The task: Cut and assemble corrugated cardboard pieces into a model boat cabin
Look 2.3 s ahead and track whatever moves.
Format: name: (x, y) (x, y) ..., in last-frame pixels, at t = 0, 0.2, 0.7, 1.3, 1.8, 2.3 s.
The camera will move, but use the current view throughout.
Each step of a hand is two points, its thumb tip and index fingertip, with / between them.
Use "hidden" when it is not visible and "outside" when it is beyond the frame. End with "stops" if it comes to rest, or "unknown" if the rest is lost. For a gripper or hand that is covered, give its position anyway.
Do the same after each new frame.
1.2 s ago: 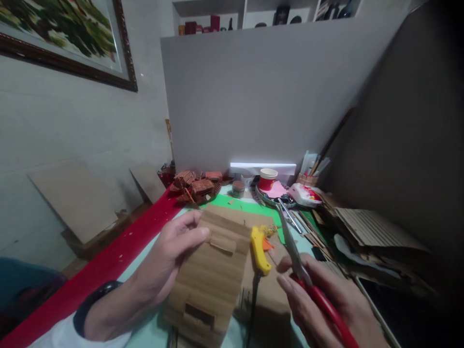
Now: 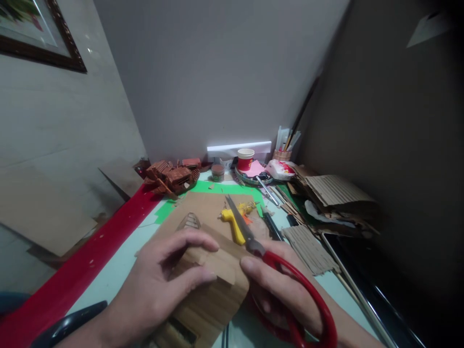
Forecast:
corrugated cardboard panel with window slots: (207, 295) (205, 295) (201, 305) (204, 311) (207, 309) (206, 299)
red-handled scissors: (267, 257) (266, 254) (249, 278) (261, 265) (264, 258) (263, 252)
left hand: (216, 263)/(213, 250) (217, 262)/(212, 253) (222, 266)/(219, 260) (217, 251)/(221, 256) (224, 261)/(227, 259) (221, 254)/(220, 253)
right hand: (237, 255)/(263, 302) (237, 256)/(252, 273) (239, 275)/(239, 285) (238, 260)/(246, 280) (234, 259)/(249, 280) (237, 248)/(251, 275)

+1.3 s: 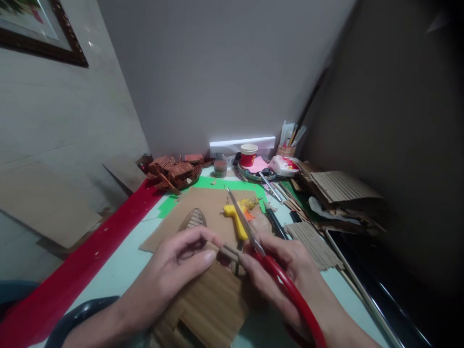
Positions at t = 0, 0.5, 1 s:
corrugated cardboard panel with window slots: (207, 303) (210, 301) (209, 291)
red-handled scissors: (265, 259) (267, 253) (267, 247)
left hand: (220, 245)/(224, 250) (227, 255)/(230, 253) (223, 248)/(223, 247)
right hand: (241, 254)/(249, 274) (237, 253)/(252, 274) (240, 242)/(254, 269)

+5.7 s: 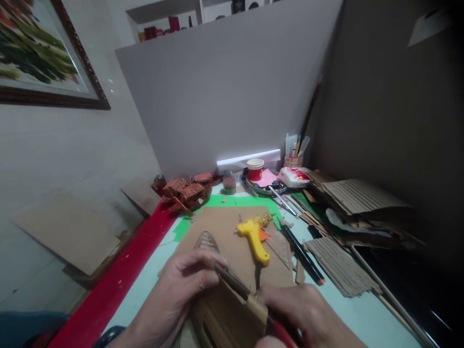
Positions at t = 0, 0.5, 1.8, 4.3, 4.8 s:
corrugated cardboard panel with window slots: (223, 314) (240, 322) (237, 245) (171, 236) (167, 244)
red-handled scissors: (265, 317) (281, 261) (305, 240) (337, 280) (336, 278)
left hand: (227, 270)/(223, 265) (241, 296)/(238, 243) (191, 222)/(203, 208) (171, 218)/(177, 217) (176, 219)/(182, 217)
right hand: (249, 333)/(275, 342) (258, 301)/(251, 263) (280, 246)/(285, 237) (371, 325)/(344, 284) unknown

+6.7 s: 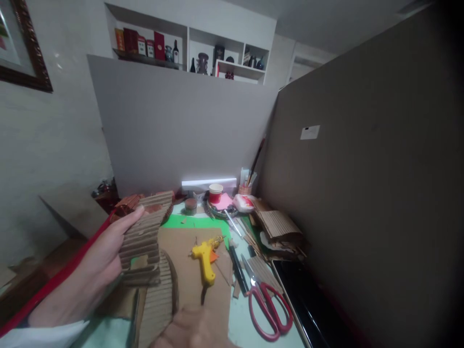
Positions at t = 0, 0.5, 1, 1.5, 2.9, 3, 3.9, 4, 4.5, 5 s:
corrugated cardboard panel with window slots: (144, 239) (150, 215) (149, 215) (162, 219) (130, 202) (127, 201) (155, 213) (163, 219) (180, 234) (183, 230)
wooden toothpick: hidden hidden hidden hidden hidden hidden (200, 183) (202, 190) (196, 211) (195, 213)
left hand: (148, 217)/(155, 215) (147, 189)/(150, 191) (153, 187)/(156, 190) (165, 192)/(169, 199) (123, 183)/(128, 180) (118, 181)/(123, 178) (151, 179)/(147, 174) (158, 183)/(154, 173) (171, 198)/(182, 195) (173, 207)/(180, 196)
right hand: (147, 343)/(170, 344) (237, 241)/(238, 248) (198, 202)/(198, 196) (193, 200)/(193, 195) (195, 199)/(196, 195) (195, 199)/(197, 194) (207, 178)/(209, 182) (211, 185)/(214, 191) (210, 205)/(213, 219) (209, 207)/(214, 220)

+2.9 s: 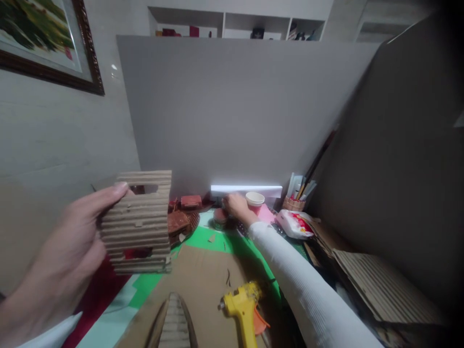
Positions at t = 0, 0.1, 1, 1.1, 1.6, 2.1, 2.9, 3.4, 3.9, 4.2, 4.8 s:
corrugated cardboard panel with window slots: (139, 222) (135, 221) (169, 257) (180, 274) outside outside outside outside outside outside outside
wooden toothpick: hidden hidden (244, 201) (256, 227) (257, 306) (258, 324) (249, 332) (237, 332) (255, 330) (262, 318) (238, 325)
left hand: (132, 193)/(140, 189) (126, 190)/(132, 187) (166, 195)/(164, 184) (176, 205)/(174, 183) (197, 260)/(219, 240) (201, 309)/(214, 242) (225, 325)/(218, 250) (211, 304)/(201, 254) (198, 297)/(193, 235) (190, 281)/(211, 253) (242, 326)/(237, 289)
right hand: (225, 208)/(226, 202) (225, 208)/(227, 202) (258, 195)/(259, 201) (279, 222)/(282, 232) (307, 313)/(310, 347) (316, 337)/outside (309, 338)/outside (310, 337)/(301, 328) (296, 335)/(286, 332) (301, 321)/(296, 325) (296, 317)/(295, 342)

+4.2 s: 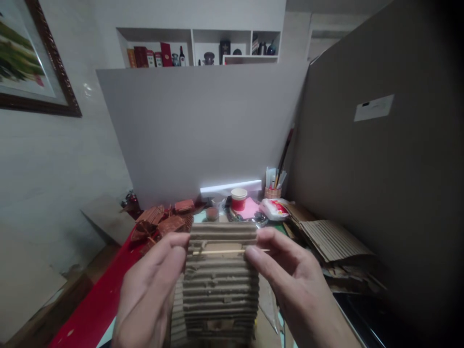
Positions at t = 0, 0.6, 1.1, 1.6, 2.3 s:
corrugated cardboard panel with window slots: (221, 283) (217, 285) (217, 291) (217, 294) (213, 259)
wooden toothpick: (228, 251) (217, 260) (221, 260) (221, 258) hidden
left hand: (185, 237)/(198, 227) (217, 256)/(217, 246) (216, 260)/(218, 247) (220, 250)/(214, 230) (220, 279)/(223, 285)
right hand: (246, 246)/(247, 253) (248, 249)/(248, 261) (250, 257)/(247, 267) (249, 258)/(242, 274) (241, 284)/(230, 301)

